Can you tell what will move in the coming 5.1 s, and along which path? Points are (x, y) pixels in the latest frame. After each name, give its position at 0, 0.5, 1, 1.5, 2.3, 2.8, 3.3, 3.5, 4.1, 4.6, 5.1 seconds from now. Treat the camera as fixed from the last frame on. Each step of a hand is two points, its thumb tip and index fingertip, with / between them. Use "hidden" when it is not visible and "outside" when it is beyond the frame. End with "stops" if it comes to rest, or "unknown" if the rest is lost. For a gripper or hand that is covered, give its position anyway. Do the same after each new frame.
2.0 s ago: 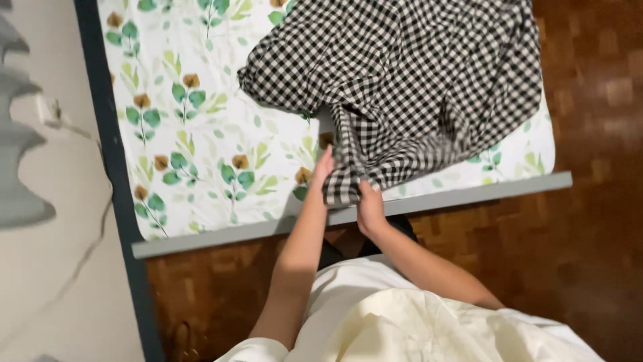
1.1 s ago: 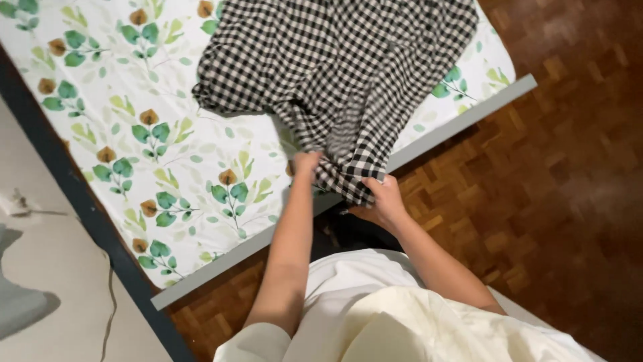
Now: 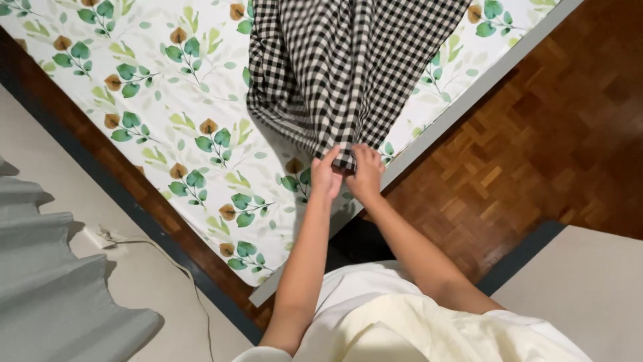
black and white checkered blanket: (342, 50) (347, 39) (334, 63) (322, 95) (301, 90) (287, 99) (282, 97) (280, 91) (265, 77) (194, 34) (256, 62)
left hand: (340, 147)/(333, 145) (235, 85)/(252, 83) (278, 177)/(282, 177) (281, 167)/(282, 170) (211, 84)/(190, 72) (179, 112)/(177, 111) (233, 167)/(229, 161) (232, 165)/(233, 162) (168, 84)/(177, 85) outside (123, 97)/(131, 94)
right hand: (352, 175)/(352, 147) (387, 160)/(384, 157) (348, 185)/(364, 169) (291, 177)/(294, 174) (295, 181)/(294, 177) (313, 202)/(315, 199) (227, 188)/(232, 171) (236, 185)/(235, 175) (253, 188)/(252, 178) (214, 159)/(214, 149) (236, 189)/(240, 183)

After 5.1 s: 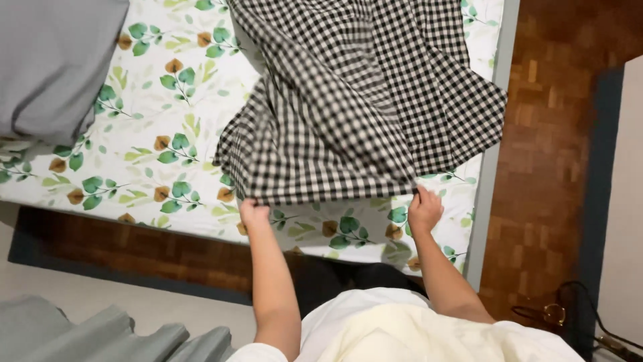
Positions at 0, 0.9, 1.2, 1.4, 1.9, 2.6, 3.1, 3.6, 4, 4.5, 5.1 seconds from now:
black and white checkered blanket: (362, 85) (352, 59) (323, 40) (348, 74) (347, 73) (334, 76) (339, 76) (340, 88) (336, 109) (251, 19) (325, 97)
left hand: (252, 197)/(249, 193) (240, 144)/(239, 131) (212, 126)/(207, 124) (222, 205)/(216, 212) (248, 166)/(254, 165) (174, 113)/(170, 112) (183, 178)/(187, 172) (171, 169)/(183, 174) (173, 204)/(169, 213) (36, 10)/(69, 17) (151, 195)/(151, 207)
right hand: (416, 194)/(416, 187) (363, 157)/(365, 156) (383, 165)/(384, 165) (363, 206)/(368, 205) (313, 209)/(326, 188) (280, 193)/(283, 192) (323, 197)/(327, 189) (324, 189)/(335, 178) (320, 235)/(321, 237) (342, 105)/(340, 96) (302, 207)/(302, 211)

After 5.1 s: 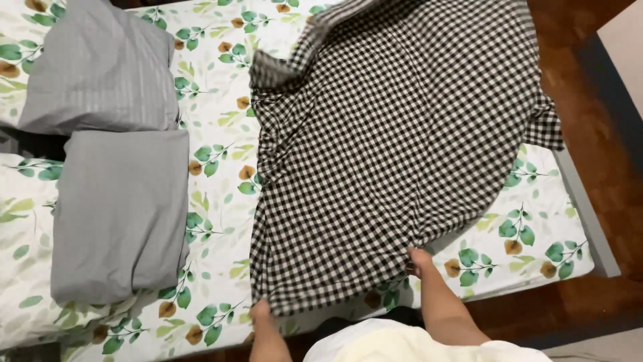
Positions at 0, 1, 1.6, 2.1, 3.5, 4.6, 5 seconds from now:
black and white checkered blanket: (392, 141) (376, 111) (380, 109) (366, 112) (340, 156) (327, 164) (327, 155)
left hand: (262, 293)/(263, 305) (276, 250)/(270, 261) (237, 222)/(241, 219) (185, 237)/(190, 233) (238, 278)/(245, 276) (358, 234)/(363, 242) (332, 253)/(334, 254)
right hand: (406, 248)/(405, 252) (388, 262)/(390, 264) (400, 183)/(384, 195) (343, 186)/(317, 201) (371, 253)/(374, 248) (454, 163)/(450, 163) (446, 151)/(444, 152)

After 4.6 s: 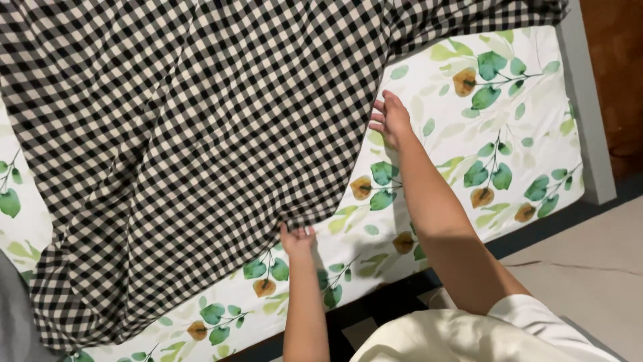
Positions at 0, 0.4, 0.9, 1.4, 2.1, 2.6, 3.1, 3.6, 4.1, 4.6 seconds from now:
black and white checkered blanket: (206, 131) (190, 129) (234, 114) (251, 123) (267, 129) (277, 146) (273, 154) (275, 163) (292, 163) (290, 168)
left hand: (280, 219)/(290, 224) (252, 253)/(256, 251) (248, 247)/(255, 245) (266, 244)/(273, 251) (259, 272)/(267, 274) (271, 272)/(273, 278) (251, 285)/(269, 285) (219, 307)/(236, 306) (231, 309)/(241, 311) (211, 317)/(222, 318)
right hand: (389, 94)/(385, 91) (379, 69)/(376, 69) (448, 110)/(441, 115) (436, 155)/(437, 156) (460, 193)/(455, 197) (457, 204)/(468, 204) (454, 201)/(444, 217) (409, 222)/(415, 228) (416, 231)/(426, 243) (364, 252)/(367, 257)

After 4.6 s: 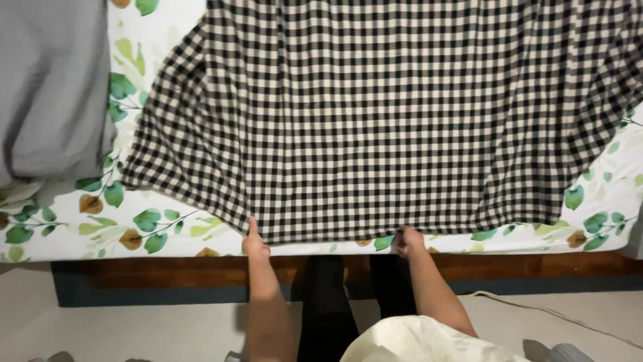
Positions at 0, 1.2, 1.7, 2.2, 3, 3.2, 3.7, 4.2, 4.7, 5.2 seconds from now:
black and white checkered blanket: (387, 116) (363, 86) (333, 91) (325, 97) (326, 108) (327, 115) (338, 131) (345, 149) (330, 129) (314, 88)
left hand: (251, 214)/(252, 225) (168, 167)/(154, 163) (148, 156)/(145, 159) (149, 183)/(139, 185) (136, 198)/(119, 201) (143, 211)/(127, 225) (120, 243)/(121, 251) (274, 234)/(262, 236) (310, 226)/(307, 235) (351, 227)/(349, 232)
right hand: (404, 225)/(402, 233) (301, 159)/(310, 148) (246, 175)/(250, 152) (252, 201)/(251, 178) (272, 229)/(272, 224) (282, 233)/(279, 218) (359, 229)/(367, 243) (344, 225)/(339, 234) (409, 236)/(404, 236) (441, 241)/(440, 243)

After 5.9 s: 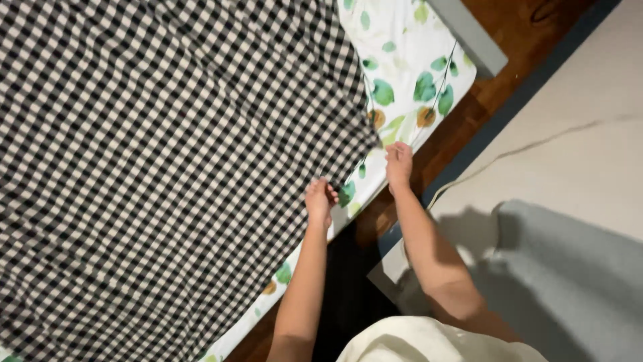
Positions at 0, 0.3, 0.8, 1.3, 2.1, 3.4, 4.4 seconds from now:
black and white checkered blanket: (171, 156) (172, 139) (184, 131) (202, 140) (197, 132) (248, 62) (234, 77)
left hand: (321, 176)/(325, 181) (339, 143)/(344, 148) (373, 137)/(359, 137) (364, 120)/(377, 127) (350, 136)/(359, 141) (439, 21)/(445, 23) (444, 76)/(436, 81)
right hand: (390, 145)/(394, 142) (354, 111)/(362, 109) (385, 125)/(389, 122) (362, 85)/(372, 92) (399, 26)/(387, 40) outside (488, 22)/(481, 26)

